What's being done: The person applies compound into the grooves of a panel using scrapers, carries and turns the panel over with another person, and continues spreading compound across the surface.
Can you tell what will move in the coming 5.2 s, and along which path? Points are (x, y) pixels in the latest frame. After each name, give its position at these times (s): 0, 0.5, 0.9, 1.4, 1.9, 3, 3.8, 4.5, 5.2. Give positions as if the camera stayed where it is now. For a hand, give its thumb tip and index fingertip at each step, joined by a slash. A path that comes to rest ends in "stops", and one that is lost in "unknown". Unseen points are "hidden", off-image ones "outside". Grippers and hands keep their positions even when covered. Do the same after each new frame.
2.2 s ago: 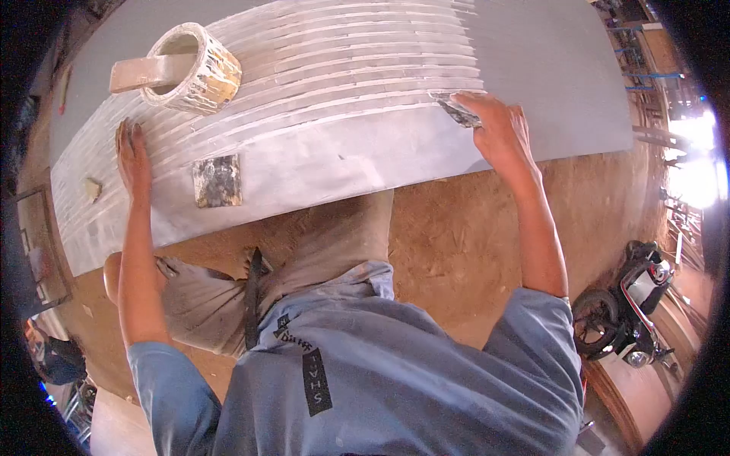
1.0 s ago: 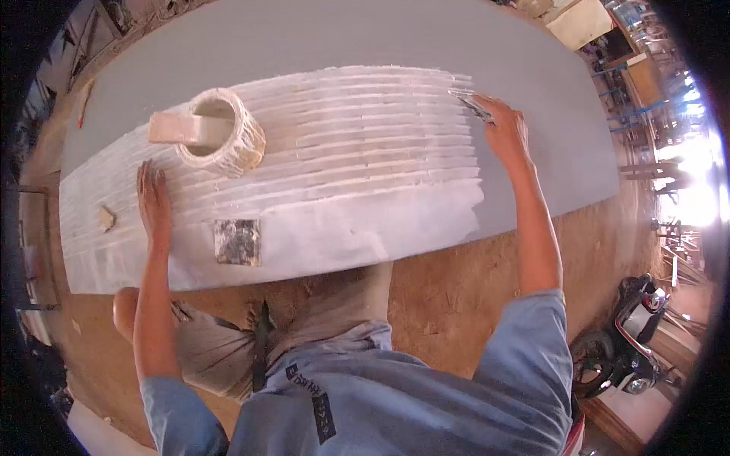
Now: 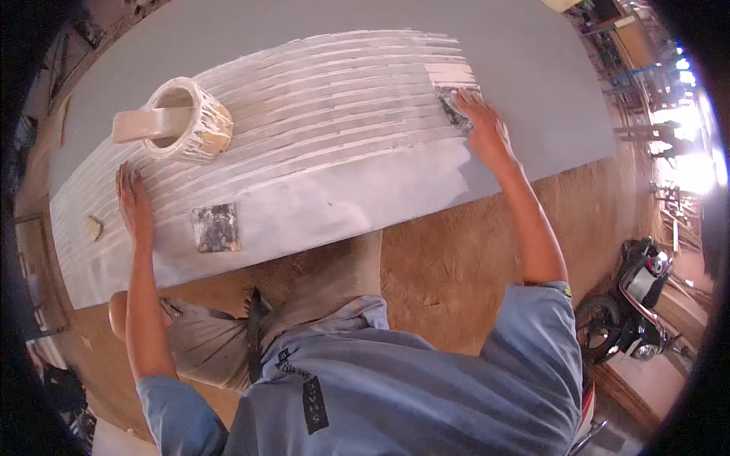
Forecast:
compound-stained flat metal scraper: (456, 105) (450, 50) (450, 78) (468, 124) (470, 150) (506, 149) (491, 185) (465, 206) (490, 186)
right hand: (478, 125)/(457, 96) (469, 60)/(449, 43) (471, 87)/(447, 70) (489, 133)/(464, 111) (491, 166)/(471, 137) (515, 171)/(514, 154) (490, 204)/(495, 187) (466, 222)/(466, 199) (501, 205)/(494, 177)

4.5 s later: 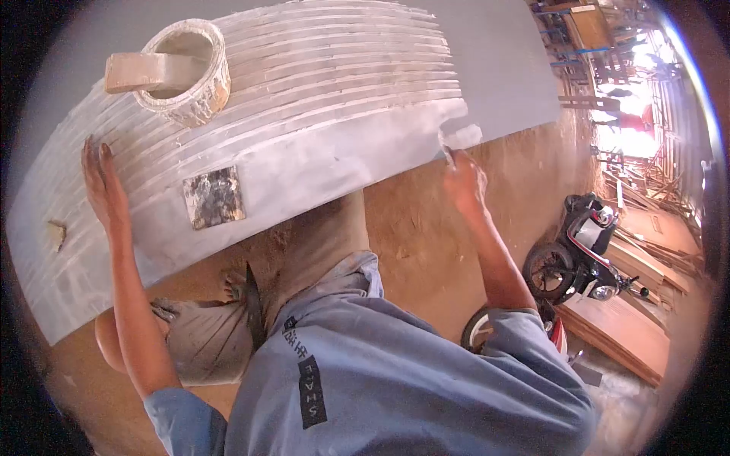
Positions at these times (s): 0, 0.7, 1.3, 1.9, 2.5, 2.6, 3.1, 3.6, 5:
compound-stained flat metal scraper: (448, 155) (464, 139) (461, 124) (482, 105) (286, 160) (253, 187) (229, 174) (205, 183) (205, 183)
small beige sponge block: (56, 235) (56, 235) (56, 235) (56, 235) (56, 235) (56, 235) (56, 235) (50, 233) (304, 123)
left hand: (106, 149)/(91, 137) (110, 147)/(92, 136) (107, 144)/(92, 137) (106, 146)/(89, 137) (107, 143)/(89, 135) (112, 147)/(93, 136) (86, 221)/(76, 192) (57, 231)/(38, 234) (120, 185)/(101, 168)
right hand: (451, 169)/(449, 149) (474, 155)/(469, 132) (461, 134)/(465, 125) (481, 112)/(486, 104) (296, 185)/(291, 170) (270, 210)/(264, 197) (222, 179)/(222, 158) (265, 176)/(265, 160) (293, 137)/(294, 134)

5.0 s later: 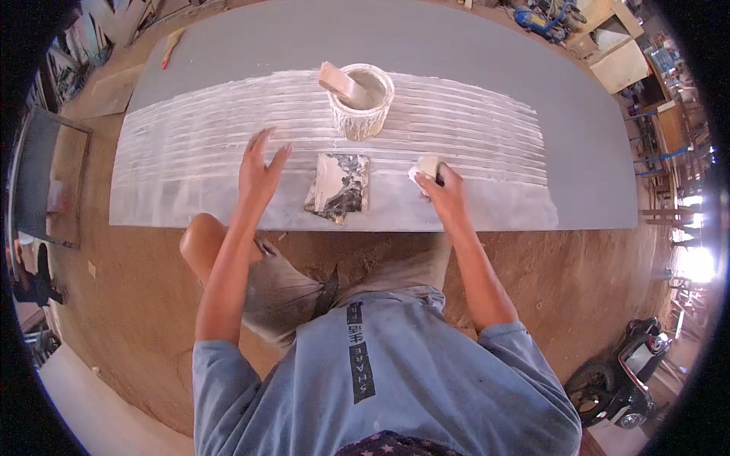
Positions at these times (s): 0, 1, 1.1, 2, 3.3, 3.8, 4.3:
small beige sponge block: (428, 169) (503, 170) (514, 172) (437, 157) (560, 150) (458, 112) (409, 131)
right hand: (420, 173)/(420, 173) (496, 179)/(503, 166) (510, 180)/(517, 168) (432, 162)/(441, 163) (552, 149)/(554, 146) (447, 113)/(447, 120) (402, 139)/(413, 137)

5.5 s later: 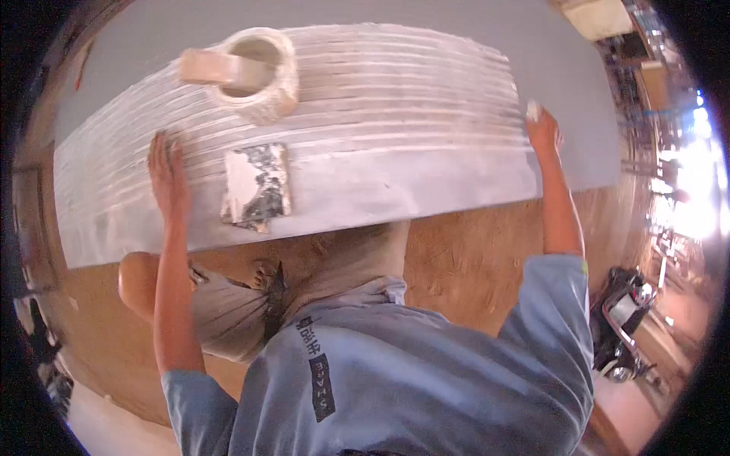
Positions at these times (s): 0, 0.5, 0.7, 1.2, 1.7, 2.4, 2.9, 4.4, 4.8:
small beige sponge block: (534, 112) (327, 113) (389, 107) (515, 118) (509, 104) (511, 109) (456, 91) (381, 83) (509, 96)
left hand: (177, 148)/(164, 134) (177, 148)/(163, 133) (177, 148)/(163, 134) (173, 148)/(162, 132) (178, 146)/(163, 132) (179, 149)/(166, 133) (178, 146)/(164, 131) (177, 148)/(164, 134) (290, 122)/(211, 81)
right hand: (521, 114)/(529, 103) (320, 124)/(336, 118) (381, 119)/(392, 108) (504, 122)/(516, 107) (499, 109)/(504, 107) (503, 119)/(511, 105) (449, 98)/(454, 93) (374, 101)/(384, 88) (499, 102)/(510, 94)

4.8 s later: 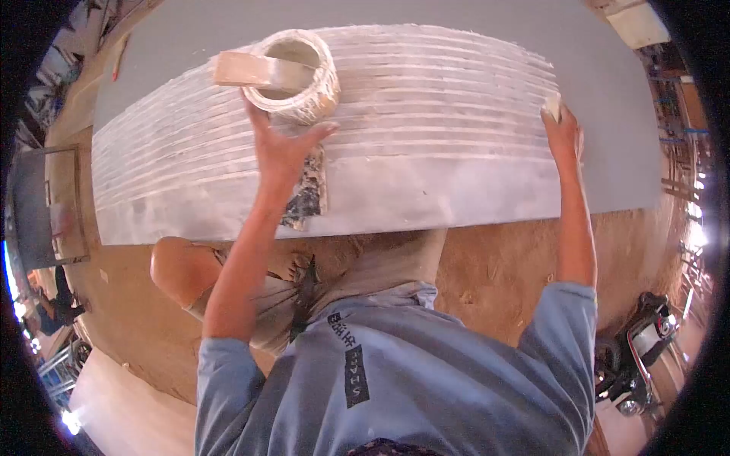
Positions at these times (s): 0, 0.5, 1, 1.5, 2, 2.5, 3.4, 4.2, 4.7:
small beige sponge block: (553, 107) (384, 94) (380, 89) (515, 90) (368, 60) (518, 76) (374, 50) (551, 76) (448, 56)
compound bucket with wooden stirrer: (293, 76) (254, 77) (217, 93) stops
left hand: (329, 124)/(249, 81) (283, 107)/(224, 80) (192, 132)/(176, 114) (189, 126)/(179, 116) stops
right hand: (542, 113)/(554, 105) (367, 106)/(389, 111) (371, 102)/(381, 83) (497, 94)/(507, 86) (368, 75)/(378, 65) (510, 87)/(518, 69) (370, 61)/(381, 58) (541, 83)/(550, 70) (434, 61)/(450, 55)

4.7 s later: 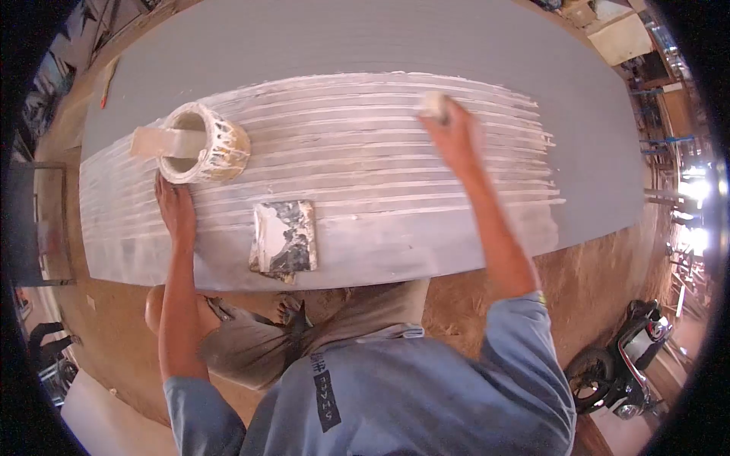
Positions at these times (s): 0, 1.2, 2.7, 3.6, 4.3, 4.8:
small beige sponge block: (435, 107) (516, 103) (322, 72) (544, 97) (377, 54) (508, 75)
right hand: (421, 114)/(436, 105) (502, 105)/(516, 99) (319, 83)/(327, 75) (537, 97)/(550, 93) (372, 66)/(381, 60) (500, 83)/(507, 75)

